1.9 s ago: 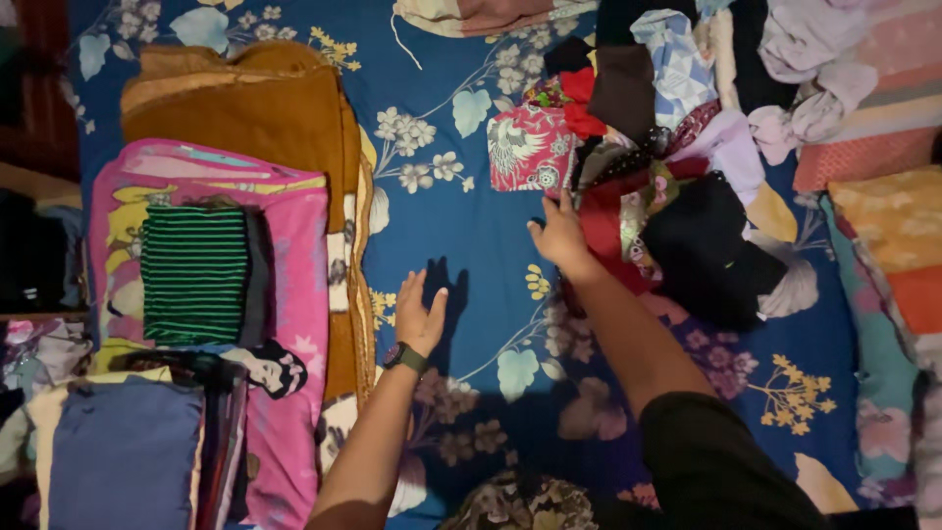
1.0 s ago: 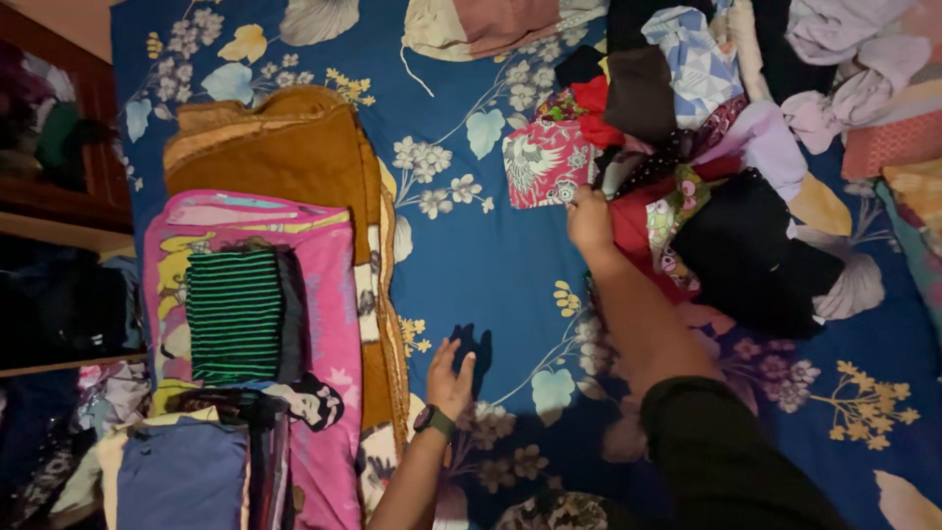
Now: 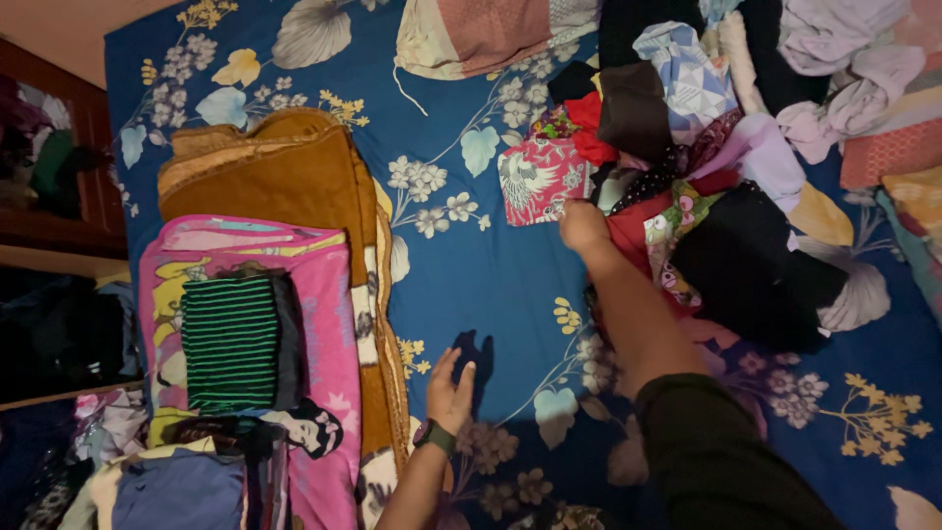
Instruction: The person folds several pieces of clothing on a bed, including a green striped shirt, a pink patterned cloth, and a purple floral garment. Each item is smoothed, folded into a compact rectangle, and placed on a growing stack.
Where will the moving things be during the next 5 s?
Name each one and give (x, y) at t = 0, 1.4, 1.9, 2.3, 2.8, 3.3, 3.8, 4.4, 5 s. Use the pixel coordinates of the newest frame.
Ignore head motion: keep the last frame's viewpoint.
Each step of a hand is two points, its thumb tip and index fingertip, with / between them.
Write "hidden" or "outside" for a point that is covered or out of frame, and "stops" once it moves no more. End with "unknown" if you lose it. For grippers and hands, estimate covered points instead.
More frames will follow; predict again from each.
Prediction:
pink patterned shirt: (543, 181) (536, 398) (538, 400) (537, 387) (536, 391) outside outside outside outside
left hand: (471, 364)/(457, 348) (509, 485)/(493, 461) outside/(472, 520) outside/(476, 527) outside/(476, 521) outside outside outside outside
right hand: (562, 213)/(567, 212) (557, 445)/(560, 401) (550, 456)/(549, 415) (546, 436)/(552, 417) (531, 421)/(538, 414) outside outside outside outside

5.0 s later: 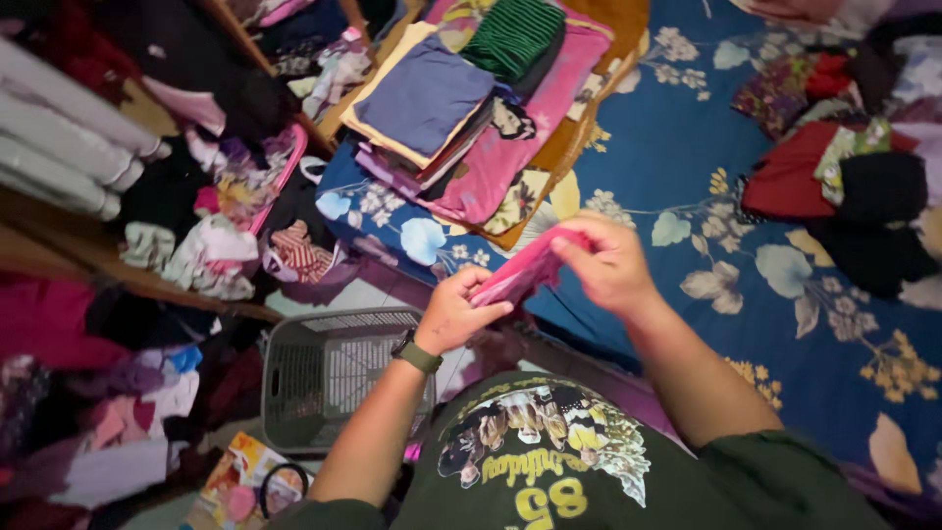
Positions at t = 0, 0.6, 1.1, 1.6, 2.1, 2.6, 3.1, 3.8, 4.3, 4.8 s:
pink patterned shirt: (524, 274) (639, 238) (756, 249) (768, 283) (710, 330) (696, 321) (678, 335) (794, 323) (833, 334) (839, 347)
left hand: (509, 308)/(502, 287) (458, 303)/(462, 286) (491, 233)/(492, 222) (551, 225)/(542, 224) (577, 262)/(581, 246) (561, 231)/(567, 210) (531, 249)/(530, 247) (564, 167)/(564, 158) (647, 206)/(638, 201) (636, 273)/(630, 238)
right hand: (556, 243)/(552, 240) (837, 104)/(830, 100) outside outside (886, 314)/(874, 326) (941, 340)/(921, 353) (888, 375)/(878, 381) outside outside outside

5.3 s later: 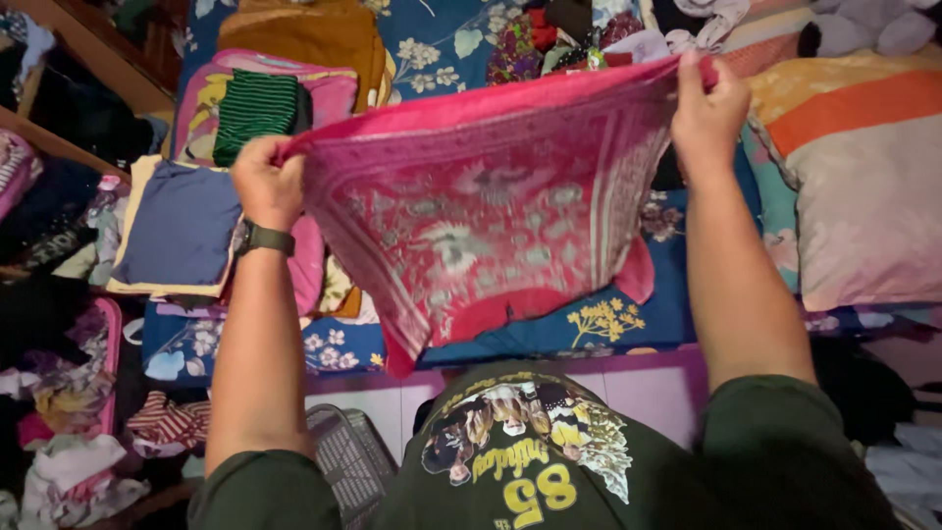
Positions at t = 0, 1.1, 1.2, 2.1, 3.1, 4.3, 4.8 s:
pink patterned shirt: (486, 213) (482, 236) (485, 246) (494, 253) (483, 246) (473, 235) (479, 250)
left hand: (296, 152)/(292, 145) (382, 342)/(381, 339) (391, 359)/(388, 356) (399, 361)/(397, 359) (394, 313)/(392, 313) (418, 260)/(401, 242) (492, 290)/(462, 273)
right hand: (690, 53)/(680, 74) (635, 286)/(630, 292) (636, 296)/(632, 301) (657, 292)/(656, 296) (611, 275)/(613, 273) (588, 199)/(592, 196) (593, 212)/(604, 215)

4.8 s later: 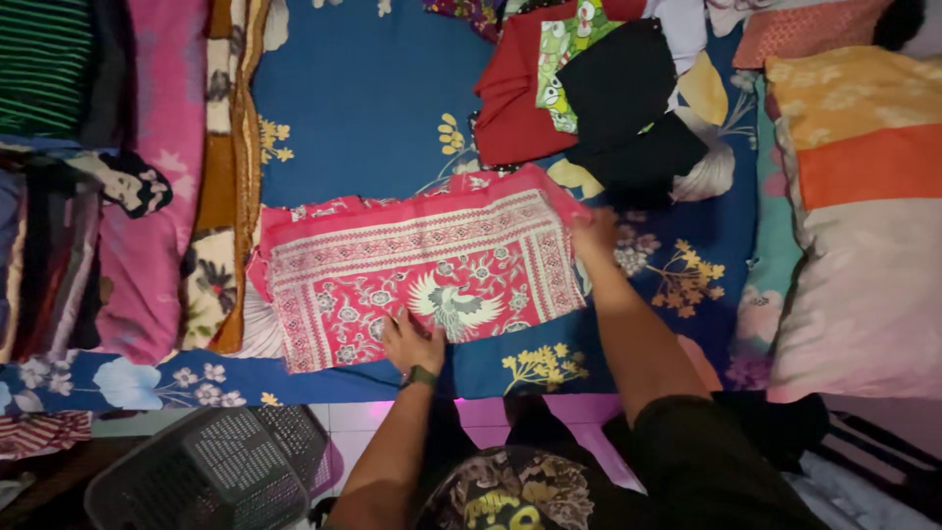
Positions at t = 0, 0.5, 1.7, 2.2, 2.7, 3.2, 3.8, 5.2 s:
pink patterned shirt: (422, 269) (434, 263) (456, 287) (447, 297) (441, 294) (450, 285) (446, 284) (457, 275)
left hand: (441, 327)/(402, 306) (375, 336)/(326, 341) (313, 309)/(291, 317) (294, 353)/(287, 358) (272, 317)/(267, 320) (401, 371)/(384, 340) (515, 344)/(506, 305) (538, 348)/(538, 326)
right hand: (572, 211)/(586, 210) (597, 234)/(612, 242) (495, 326)/(496, 295) (405, 383)/(392, 356) (412, 389)/(399, 356) (501, 349)/(508, 337) (587, 211)/(612, 200) (618, 188)/(613, 175)

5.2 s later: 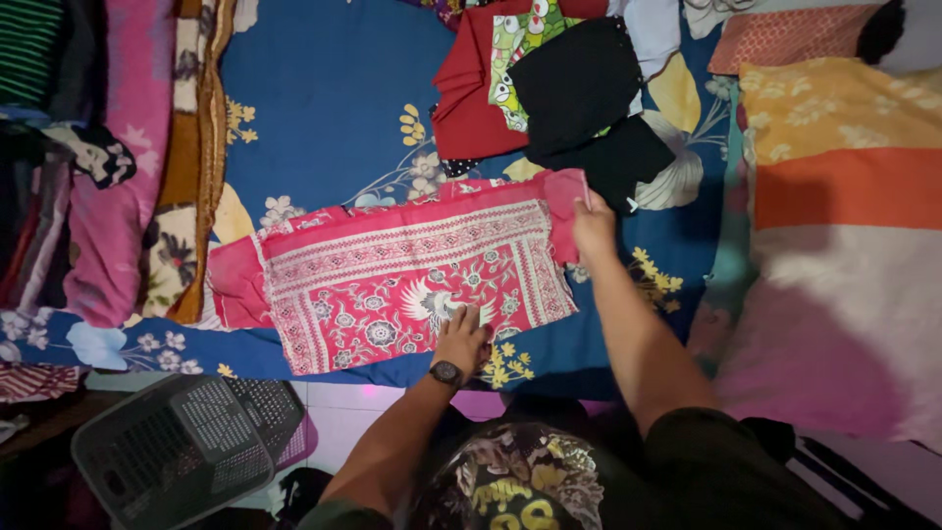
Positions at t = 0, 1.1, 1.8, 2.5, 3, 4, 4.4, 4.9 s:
pink patterned shirt: (409, 272) (407, 274) (408, 274) (400, 282) (406, 280) (388, 290) (410, 281) (411, 280)
left hand: (488, 349)/(489, 328) (505, 339)/(506, 305) (553, 307)/(557, 272) (377, 331)/(339, 322) (265, 326)/(277, 334) (270, 314)/(267, 318) (323, 322)/(327, 303) (336, 348)/(331, 316)
right hand: (575, 195)/(574, 182) (532, 217)/(539, 202) (513, 202)/(511, 186) (457, 324)/(446, 288) (355, 344)/(340, 313) (296, 292)/(299, 287) (335, 290)/(342, 278) (347, 305)/(348, 278)

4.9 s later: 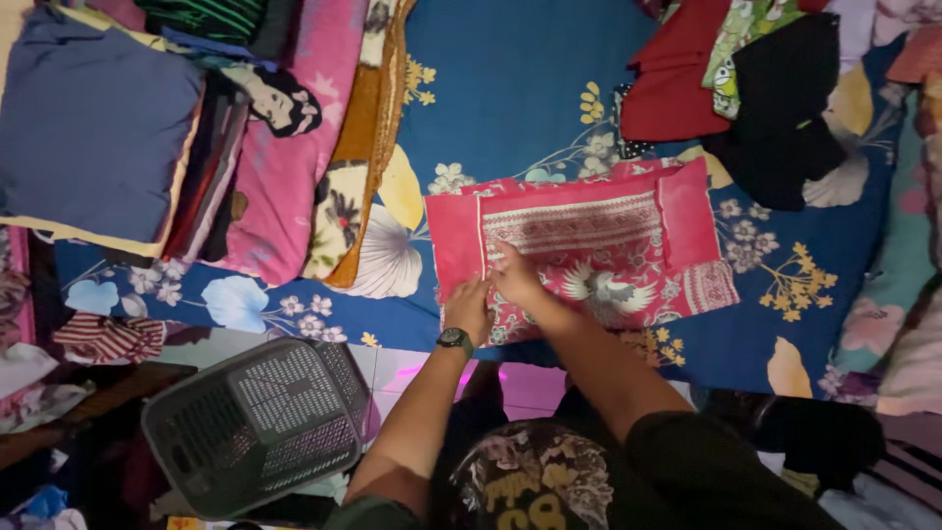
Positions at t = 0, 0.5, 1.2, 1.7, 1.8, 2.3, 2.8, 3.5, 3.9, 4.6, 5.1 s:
pink patterned shirt: (578, 250) (571, 247) (586, 241) (588, 244) (588, 243) (579, 247) (573, 246) (551, 253) (523, 261) (513, 259) (511, 257)
left hand: (490, 313)/(490, 278) (519, 314)/(515, 286) (658, 270)/(658, 255) (754, 271)/(734, 231) (750, 269)/(731, 234) (698, 248)/(695, 233) (694, 259)/(698, 239) (584, 280)/(591, 267) (494, 304)/(498, 289) (452, 310)/(440, 300) (468, 315)/(461, 318)
right hand: (493, 270)/(496, 243) (592, 253)/(595, 252) (697, 230)/(699, 231) (705, 226)/(695, 236) (703, 224)/(694, 237) (701, 214)/(685, 231) (684, 187)/(683, 187) (601, 199)/(607, 187) (497, 218)/(504, 200) (453, 240)/(463, 209) (560, 296)/(586, 270)

